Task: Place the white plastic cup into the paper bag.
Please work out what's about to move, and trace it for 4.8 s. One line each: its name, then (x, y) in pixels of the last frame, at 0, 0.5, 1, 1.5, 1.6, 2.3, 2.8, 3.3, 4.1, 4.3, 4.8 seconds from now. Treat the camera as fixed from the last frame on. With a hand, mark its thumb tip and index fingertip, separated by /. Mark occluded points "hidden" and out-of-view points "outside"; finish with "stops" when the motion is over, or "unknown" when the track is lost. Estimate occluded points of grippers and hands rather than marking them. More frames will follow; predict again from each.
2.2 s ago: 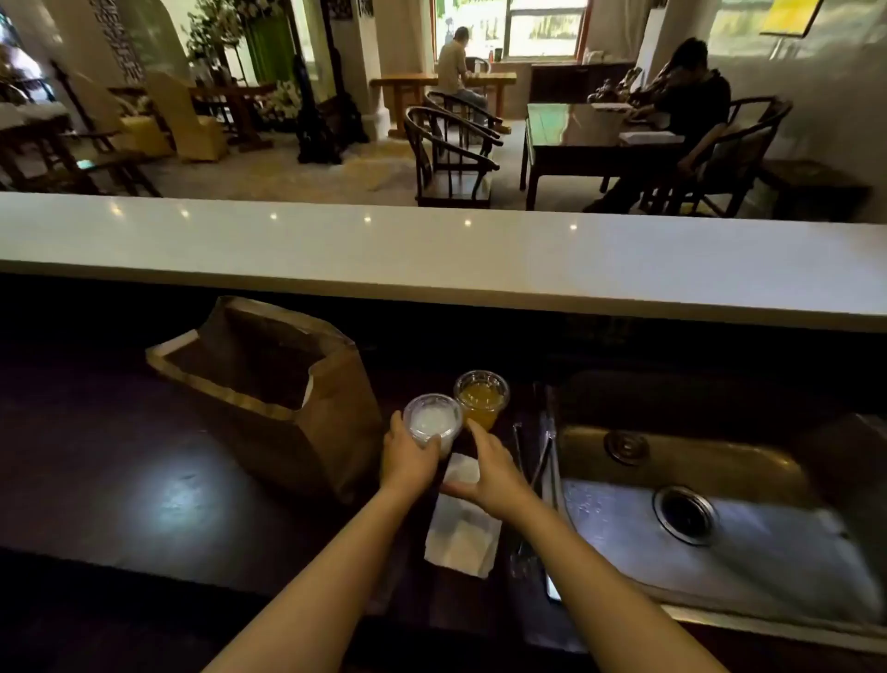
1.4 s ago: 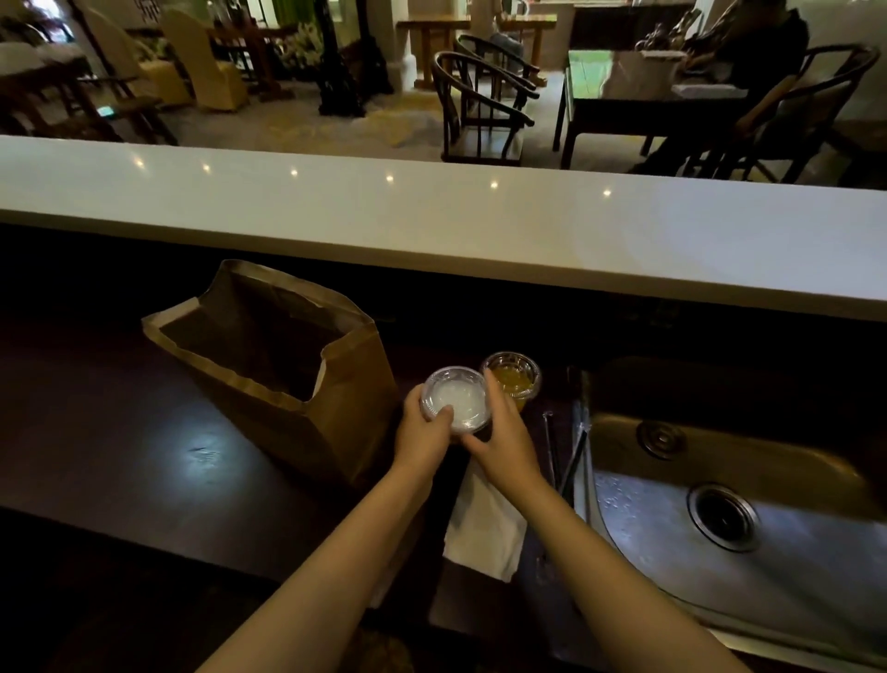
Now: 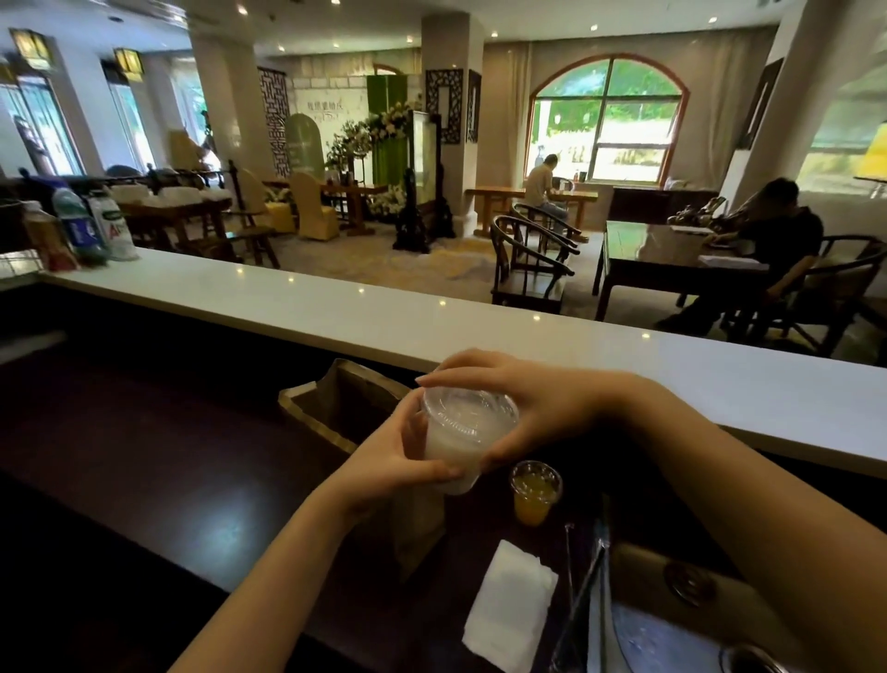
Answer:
white drink plastic cup: (463, 436) (393, 372) (319, 385) (327, 424) (329, 439) hidden hidden hidden (342, 494) stops
brown paper bag: (367, 451) (367, 451) (359, 466) (358, 473) (360, 470) (347, 448) (348, 453) (349, 446) (359, 444) stops
left hand: (464, 475)/(455, 387) (321, 378)/(335, 357) (298, 395)/(294, 401) (293, 423)/(313, 378) (292, 425)/(313, 376) (289, 443)/(301, 381) (285, 456)/(301, 396) (291, 449)/(302, 392) (296, 424)/(316, 370) (358, 380)/(372, 344) (534, 502)/(517, 465)
right hand: (475, 454)/(416, 374) (391, 381)/(349, 326) (319, 398)/(283, 353) (336, 441)/(290, 406) (340, 451)/(294, 419) (355, 501)/(308, 481) (340, 502)/(312, 491) (345, 505)/(302, 488) (379, 449)/(340, 392) (428, 424)/(404, 361) (535, 515)/(543, 448)

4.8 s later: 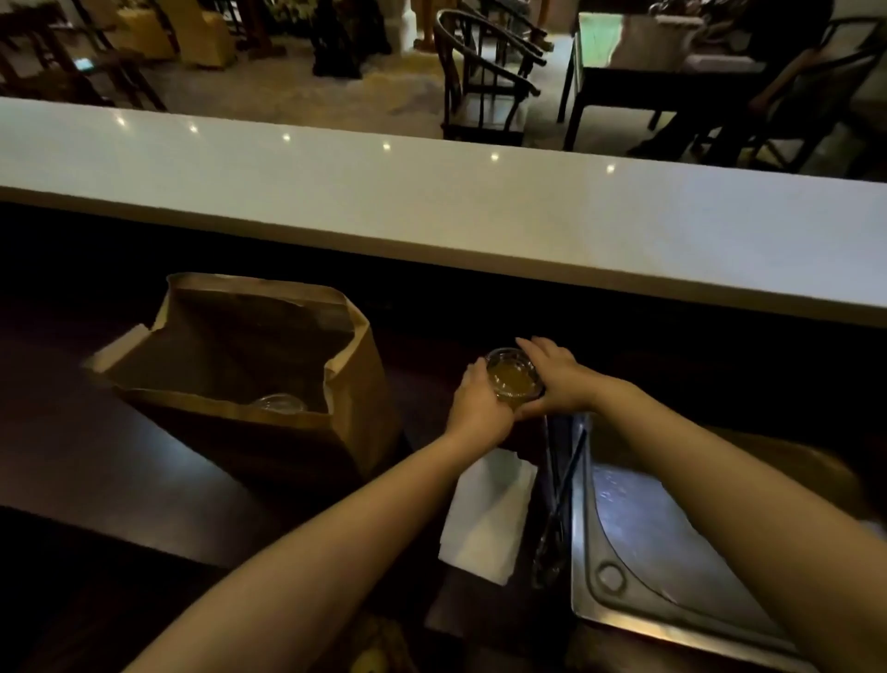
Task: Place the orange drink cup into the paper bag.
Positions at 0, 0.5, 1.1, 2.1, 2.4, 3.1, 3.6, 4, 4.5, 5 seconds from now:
orange drink plastic cup: (511, 377) (499, 375) (351, 268) (322, 453) (316, 489) (313, 489) (291, 472) (266, 451) hidden hidden
brown paper bag: (256, 382) (256, 382) (269, 398) (237, 439) (234, 450) (253, 467) (231, 432) (227, 423) (237, 428) (255, 436)
left hand: (511, 405)/(488, 359) (506, 388)/(495, 370) (274, 415)/(280, 379) (260, 504)/(277, 510) (264, 539)/(288, 531) (242, 529)/(276, 519) (222, 509)/(252, 499) (196, 475)/(228, 465) (208, 453)/(246, 432) (468, 483)/(471, 456)
right hand: (512, 415)/(518, 333) (493, 405)/(497, 335) (347, 305)/(310, 176) (338, 460)/(251, 462) (335, 475)/(257, 464) (336, 496)/(266, 466) (321, 500)/(215, 460) (347, 434)/(253, 372) (356, 397)/(308, 311) (517, 446)/(513, 402)

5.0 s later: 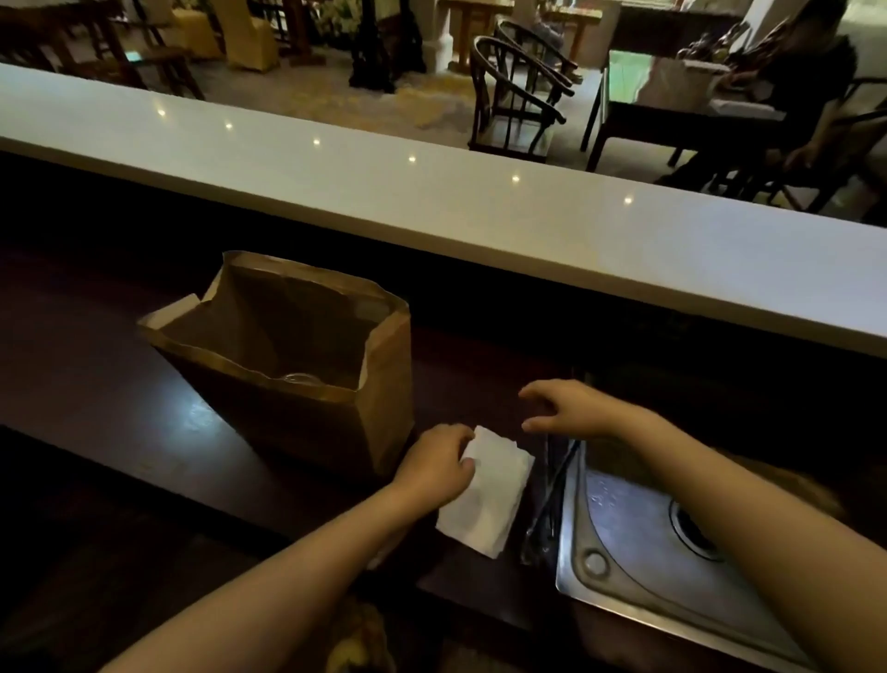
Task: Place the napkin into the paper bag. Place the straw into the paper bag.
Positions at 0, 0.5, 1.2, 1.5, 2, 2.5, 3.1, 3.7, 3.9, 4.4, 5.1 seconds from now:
white paper napkin: (488, 491) (488, 492) (395, 220) (257, 264) (262, 342) (284, 358) (307, 374) stops
wrapped black straws: (549, 493) (549, 493) (549, 493) (549, 493) (549, 493) (549, 493) (549, 493) (549, 493) (549, 493) (546, 489) (530, 382)
brown paper bag: (294, 364) (294, 364) (294, 364) (302, 387) (307, 377) (310, 385) (309, 374) (285, 365) stops
left hand: (472, 457)/(476, 435) (475, 464)/(477, 464) (307, 207)/(270, 164) (208, 268)/(221, 264) (248, 339)/(268, 269) (233, 375)/(256, 271) (225, 364)/(250, 257) (431, 332)/(436, 282) (509, 405)/(501, 364) (544, 503)/(524, 480) (503, 411)/(519, 427)
right hand: (519, 428)/(518, 391) (497, 474)/(504, 424) (391, 207)/(410, 221) (266, 247)/(274, 250) (306, 349)/(281, 329) (310, 402)/(288, 362) (293, 374)/(260, 279) (495, 366)/(489, 313) (554, 427)/(535, 395) (560, 478)/(534, 449) (536, 370)/(531, 347)

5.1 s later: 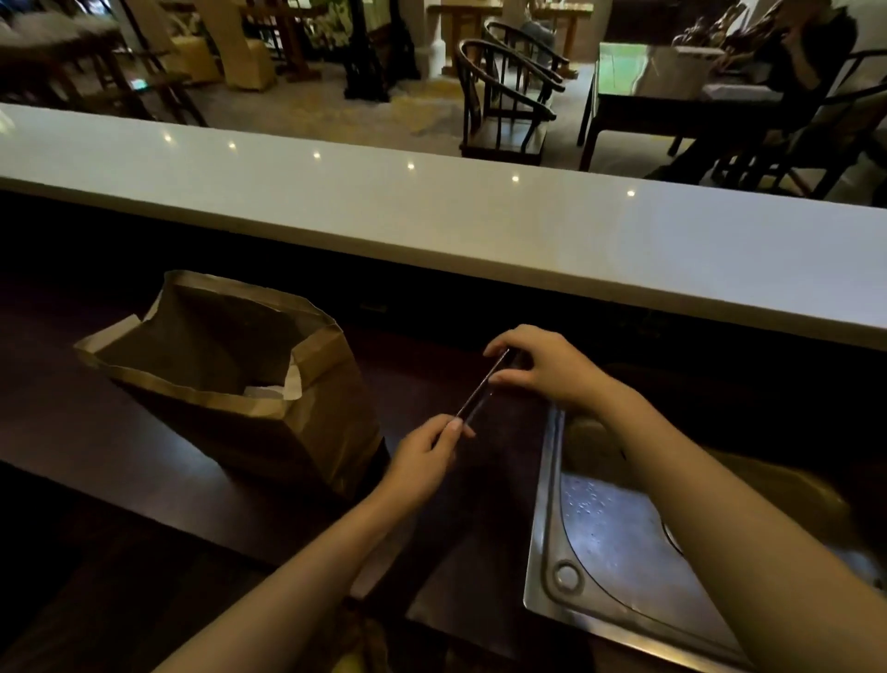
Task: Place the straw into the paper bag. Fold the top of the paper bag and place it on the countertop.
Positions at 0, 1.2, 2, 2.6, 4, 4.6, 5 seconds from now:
wrapped black straws: (480, 393) (132, 400) hidden hidden hidden hidden hidden
brown paper bag: (243, 386) (231, 428) (206, 399) (201, 389) (239, 398) (235, 402) (305, 394)
left hand: (458, 422)/(474, 439) (163, 445)/(136, 337) (148, 428)/(137, 314) (119, 401)/(133, 280) (151, 353)/(172, 357) (154, 319)/(178, 317) (233, 301)/(238, 307)
right hand: (491, 379)/(487, 355) (145, 377)/(130, 373) (201, 435)/(187, 398) (223, 397)/(183, 311) (297, 404)/(363, 324) (313, 354)/(303, 346) (394, 327)/(380, 320)

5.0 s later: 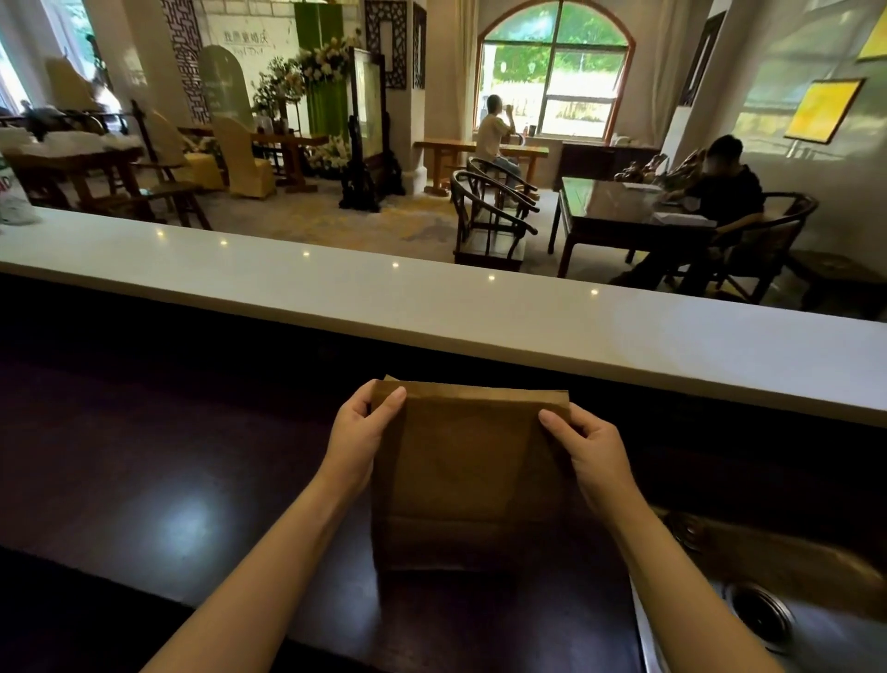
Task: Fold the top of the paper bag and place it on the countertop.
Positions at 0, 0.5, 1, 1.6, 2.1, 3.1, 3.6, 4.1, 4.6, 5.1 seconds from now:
brown paper bag: (468, 475) (505, 476) (507, 481) (500, 495) (505, 482) (502, 468) (486, 423) (495, 351) (540, 248) (545, 243)
left hand: (403, 393)/(411, 398) (449, 396)/(453, 386) (458, 392)/(466, 382) (486, 421)/(484, 417) (470, 405)/(465, 426) (495, 389)/(495, 391) (468, 349)/(481, 352) (496, 258)/(499, 261) (558, 133)/(553, 140) (552, 151)/(548, 156)
right hand: (542, 414)/(532, 408) (575, 410)/(568, 392) (579, 413)/(567, 409) (525, 431)/(526, 423) (552, 418)/(549, 420) (569, 402)/(561, 403) (568, 472)/(559, 457) (605, 299)/(604, 274) (647, 131)/(632, 144) (627, 142)/(617, 158)

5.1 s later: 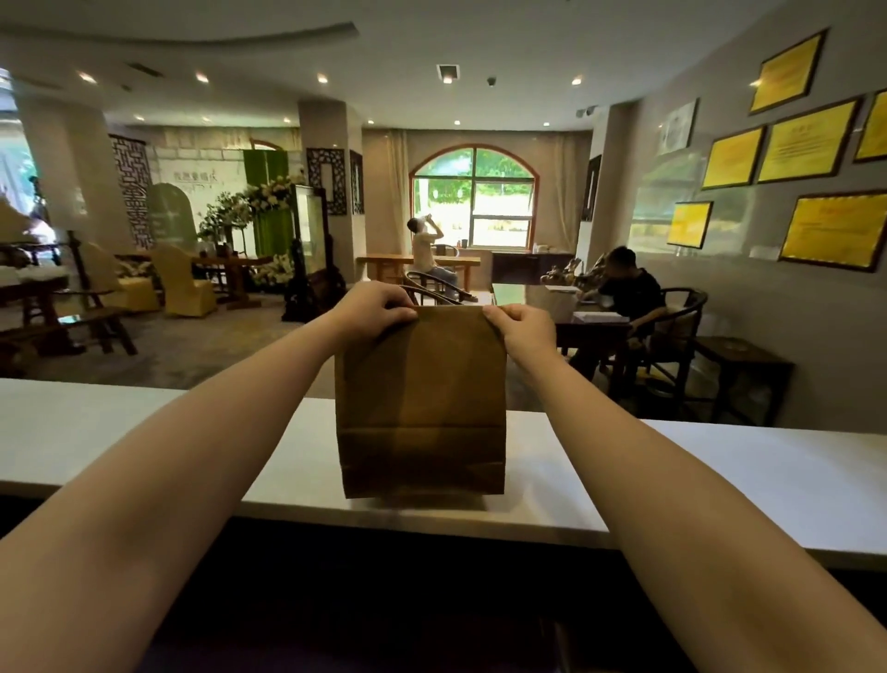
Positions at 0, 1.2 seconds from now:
brown paper bag: (421, 402) (427, 385)
left hand: (416, 312)/(416, 315) (387, 296)/(390, 305)
right hand: (484, 303)/(483, 314) (502, 294)/(485, 313)

